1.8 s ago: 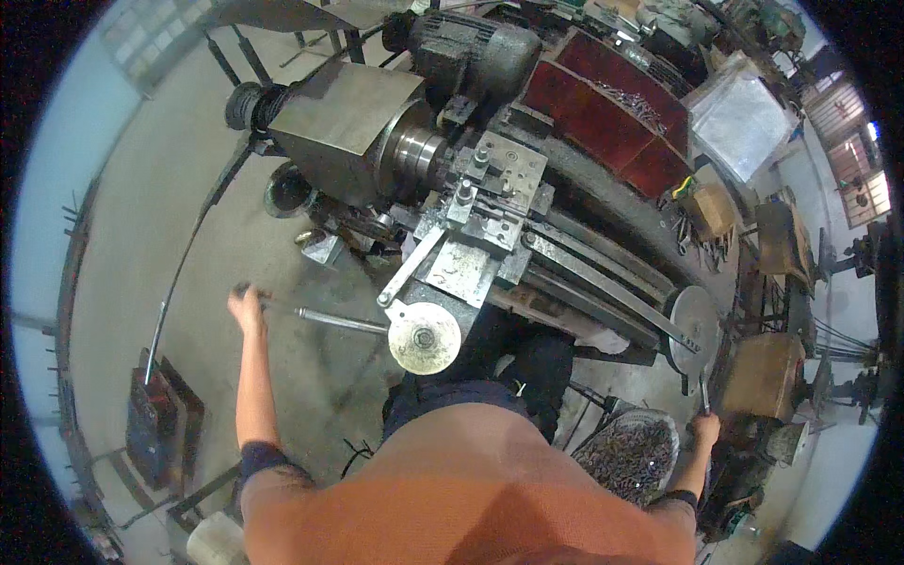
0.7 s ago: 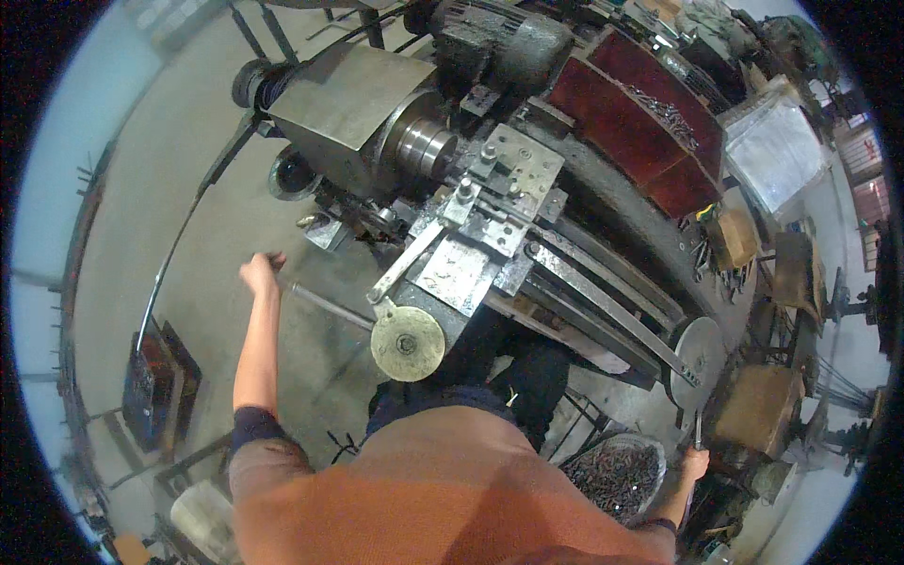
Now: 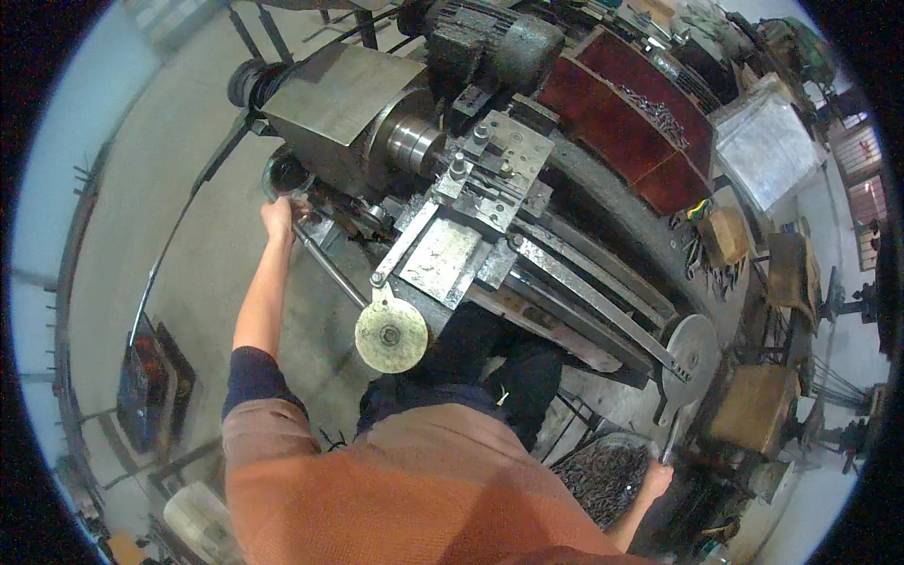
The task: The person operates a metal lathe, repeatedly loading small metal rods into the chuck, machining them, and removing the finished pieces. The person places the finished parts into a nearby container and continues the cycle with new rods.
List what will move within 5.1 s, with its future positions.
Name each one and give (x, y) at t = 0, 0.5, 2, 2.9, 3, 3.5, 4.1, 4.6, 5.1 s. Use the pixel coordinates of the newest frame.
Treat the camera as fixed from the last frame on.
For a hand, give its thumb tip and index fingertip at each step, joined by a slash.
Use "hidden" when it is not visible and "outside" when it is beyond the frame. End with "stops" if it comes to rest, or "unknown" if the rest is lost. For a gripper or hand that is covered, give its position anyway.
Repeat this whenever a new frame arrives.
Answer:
steel lever with brass disc: (332, 268) (327, 267) (301, 246) stops
steel lever with large grey disc: (671, 438) (705, 414) (689, 437) stops
long steel clamping lever: (168, 240) (168, 240) (153, 215) (192, 207) (190, 204) (196, 190) (194, 170) (205, 170) (182, 247)
lathe tool carriage: (483, 192) (484, 194) (458, 193) stops
small metal rod: hidden hidden hidden (550, 236) (565, 224) (679, 209) hidden hidden hidden
small metal rod: hidden hidden hidden hidden hidden hidden hidden (610, 431) (569, 365)
left hand: (289, 202)/(289, 199) (288, 198)/(292, 196) (150, 225)/(142, 225) (183, 256)/(172, 253) (180, 254)/(170, 254) (188, 237)/(182, 237) (186, 206)/(183, 209) (201, 212)/(193, 210) (380, 251)/(386, 221)
right hand: (655, 459)/(661, 468) (706, 426)/(716, 428) (403, 153)/(406, 142) (554, 309)/(542, 249) (567, 298)/(555, 237) (656, 244)/(665, 209) (587, 454)/(599, 446) (591, 442)/(600, 439) (555, 415)/(564, 373)

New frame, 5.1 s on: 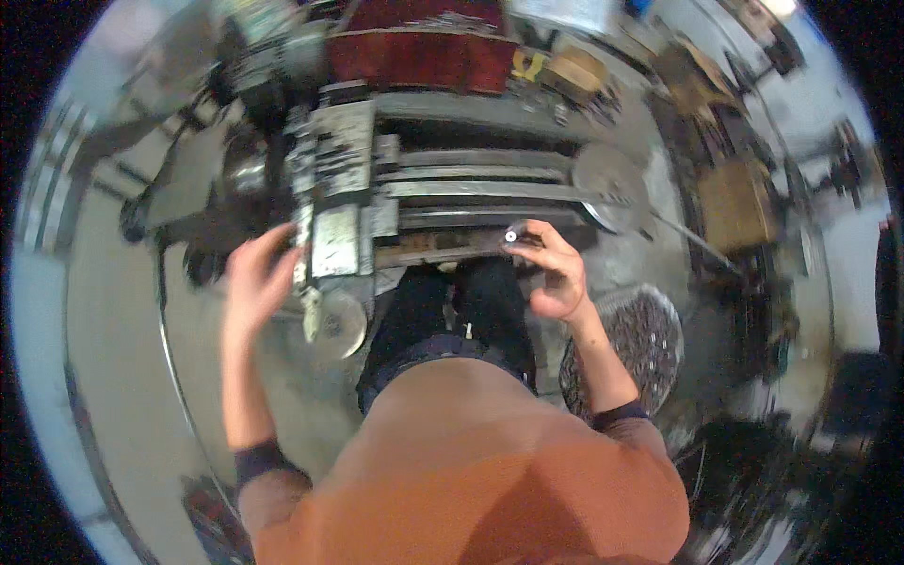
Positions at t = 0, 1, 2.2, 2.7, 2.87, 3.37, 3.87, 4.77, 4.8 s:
steel lever with brass disc: (257, 306) (257, 306) (257, 306) (257, 306) (257, 306) (262, 304) (273, 310) (269, 332) (272, 337)
steel lever with large grey disc: (695, 240) (695, 240) (695, 240) (695, 240) (695, 240) (689, 231) (657, 257) (666, 232) (668, 236)
long steel clamping lever: (169, 360) (169, 360) (126, 365) stops
small metal rod: (511, 237) (294, 174) (298, 169) hidden hidden hidden hidden hidden hidden
left hand: (297, 253)/(290, 231) (193, 276)/(177, 258) (138, 380)/(137, 377) (251, 305)/(245, 302) (235, 309)/(234, 304) (211, 288)/(220, 294) (224, 283)/(223, 282) (220, 321)/(220, 323) (220, 332)/(219, 335)
right hand: (536, 289)/(511, 246) (313, 178)/(298, 172) (308, 173)/(301, 166) (343, 165)/(318, 147) (484, 157)/(464, 133) (687, 244)/(693, 233) (662, 283)/(672, 284) (675, 250)/(688, 253) (676, 251)/(689, 254)

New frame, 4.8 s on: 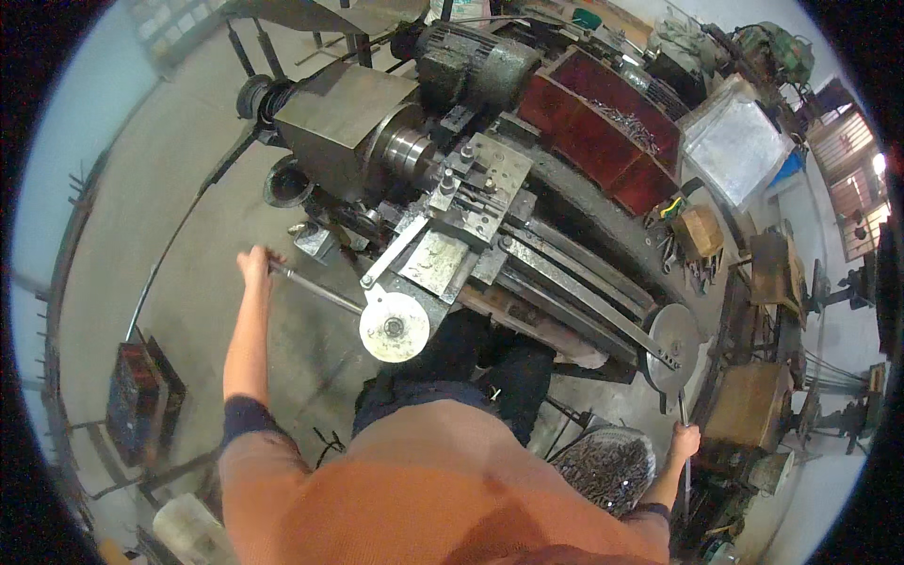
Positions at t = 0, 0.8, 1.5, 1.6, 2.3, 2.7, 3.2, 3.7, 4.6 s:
steel lever with brass disc: (316, 288) (310, 311) (303, 305) stops
steel lever with large grey disc: (684, 410) (676, 420) (702, 427) stops
long steel clamping lever: (169, 240) (169, 240) (169, 240) (169, 240) (169, 240) (196, 235) (194, 253) (194, 253) (212, 245)
small metal rod: hidden hidden hidden hidden hidden hidden (387, 172) (412, 180) (433, 161)
left hand: (267, 244)/(264, 246) (251, 289)/(254, 289) (314, 231)/(306, 226) (315, 233)/(309, 236) (233, 200)/(230, 194) (190, 259)/(188, 272) (316, 177)/(331, 183) (407, 182)/(405, 195) (217, 271)/(204, 273)
right hand: (680, 423)/(688, 432) (670, 439)/(678, 447) (647, 433)/(666, 425) (645, 430)/(656, 426) (555, 192)/(551, 166) (432, 163)/(443, 156) (416, 212)/(398, 187) (422, 224)/(410, 199) (443, 172)/(439, 162)

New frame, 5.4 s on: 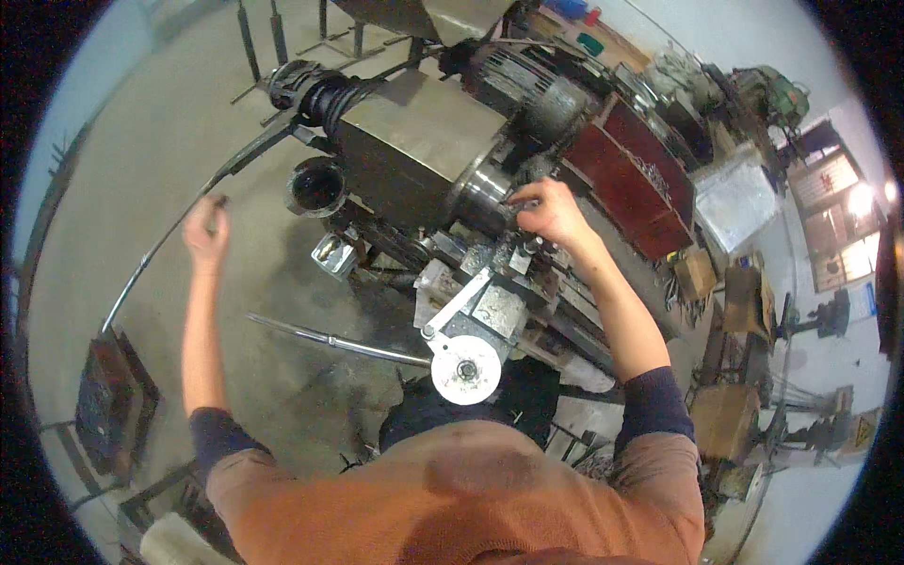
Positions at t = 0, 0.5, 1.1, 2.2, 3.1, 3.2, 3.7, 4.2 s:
steel lever with brass disc: (343, 343) (343, 343) (343, 343) (358, 350) (397, 314) (396, 315) (394, 301) (381, 293)
steel lever with large grey disc: (699, 436) (699, 436) (691, 404) (660, 434) (657, 432) (664, 428) (687, 429) (695, 437)
lathe tool carriage: (525, 271) (525, 271) (525, 271) (544, 267) (542, 258) (540, 257) (549, 258) (552, 262)
left hand: (226, 212)/(221, 199) (319, 248)/(312, 241) (268, 269)/(263, 262) (246, 309)/(245, 303) (331, 236)/(334, 238) (330, 241)/(334, 243) (328, 228)/(331, 235) (339, 241)/(325, 242)
right hand: (528, 216)/(519, 200) (667, 336)/(662, 320) (681, 409)/(690, 398) (647, 455)/(651, 457) (643, 451)/(649, 459) (654, 448)/(659, 455) (681, 435)/(693, 435) (619, 436)/(630, 429)

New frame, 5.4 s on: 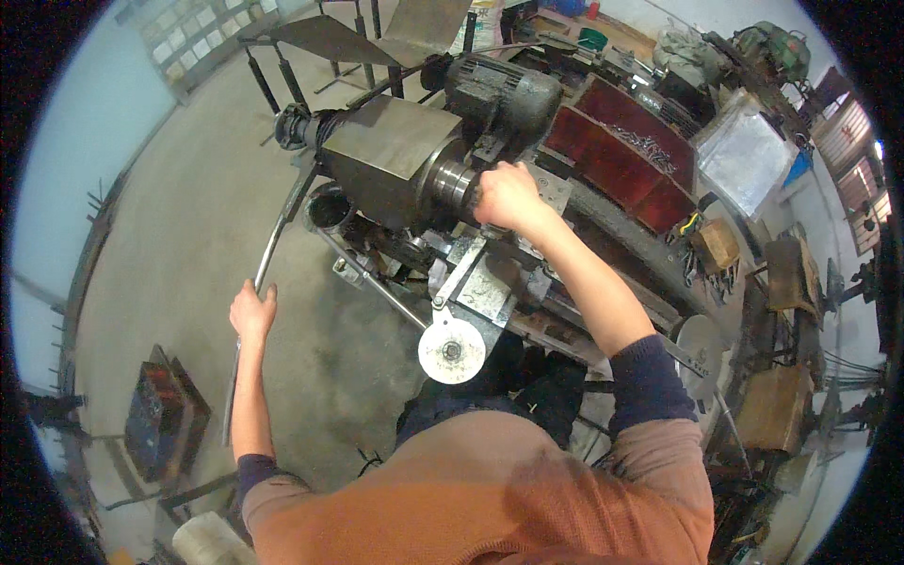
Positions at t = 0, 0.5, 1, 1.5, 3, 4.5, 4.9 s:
small metal rod: hidden hidden hidden hidden (655, 452) (570, 296) (551, 298)
left hand: (271, 289)/(252, 288) (552, 313)/(568, 295) (559, 304)/(572, 294) (557, 296)/(569, 285) (360, 241)/(354, 233) (561, 296)/(547, 299) (547, 305)/(539, 300)
right hand: (490, 210)/(488, 195) (568, 355)/(557, 317) (581, 352)/(563, 315) (573, 342)/(564, 305) (651, 454)/(658, 451) (555, 350)/(565, 336) (545, 347)/(549, 325)

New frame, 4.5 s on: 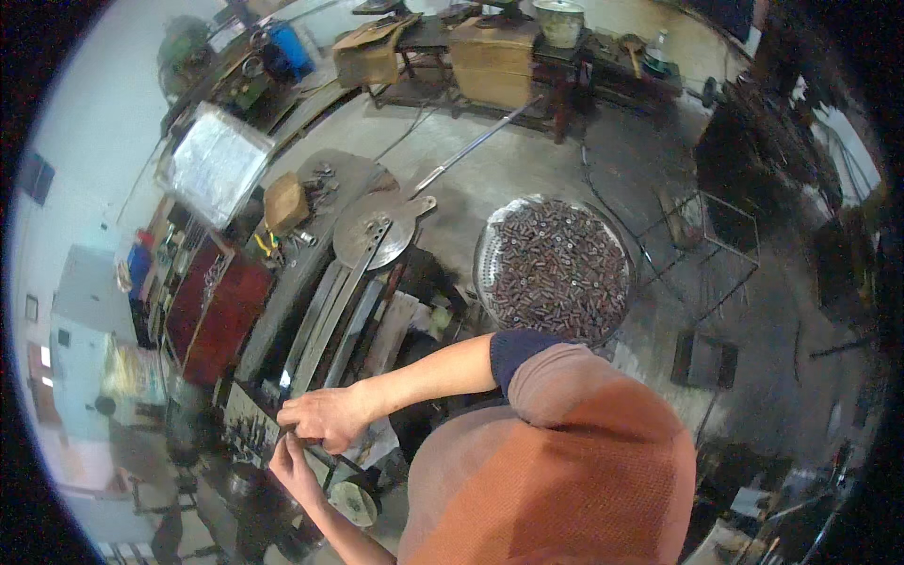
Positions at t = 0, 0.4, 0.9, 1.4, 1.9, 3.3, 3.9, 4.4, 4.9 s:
steel lever with brass disc: (329, 536) (329, 536) (329, 536) (329, 536) (329, 536) (347, 534) (322, 540) stops
steel lever with large grey disc: (473, 144) (473, 144) (473, 144) hidden hidden (463, 150) (476, 166) (503, 187) (500, 192)
small metal rod: (287, 429) (298, 436) (245, 466) (253, 463) (243, 450) hidden hidden hidden hidden
left hand: (289, 435)/(299, 439) (302, 441)/(305, 440) (254, 517)/(250, 512) outside outside (353, 553)/(349, 558) (309, 552)/(312, 549) stops
right hand: (331, 442)/(317, 434) (336, 443)/(318, 439) (256, 455)/(245, 462) (254, 458)/(252, 456) (244, 453)/(240, 445) (420, 193)/(401, 178) (484, 175)/(478, 161) (520, 207)/(531, 194) (521, 209)/(530, 195)

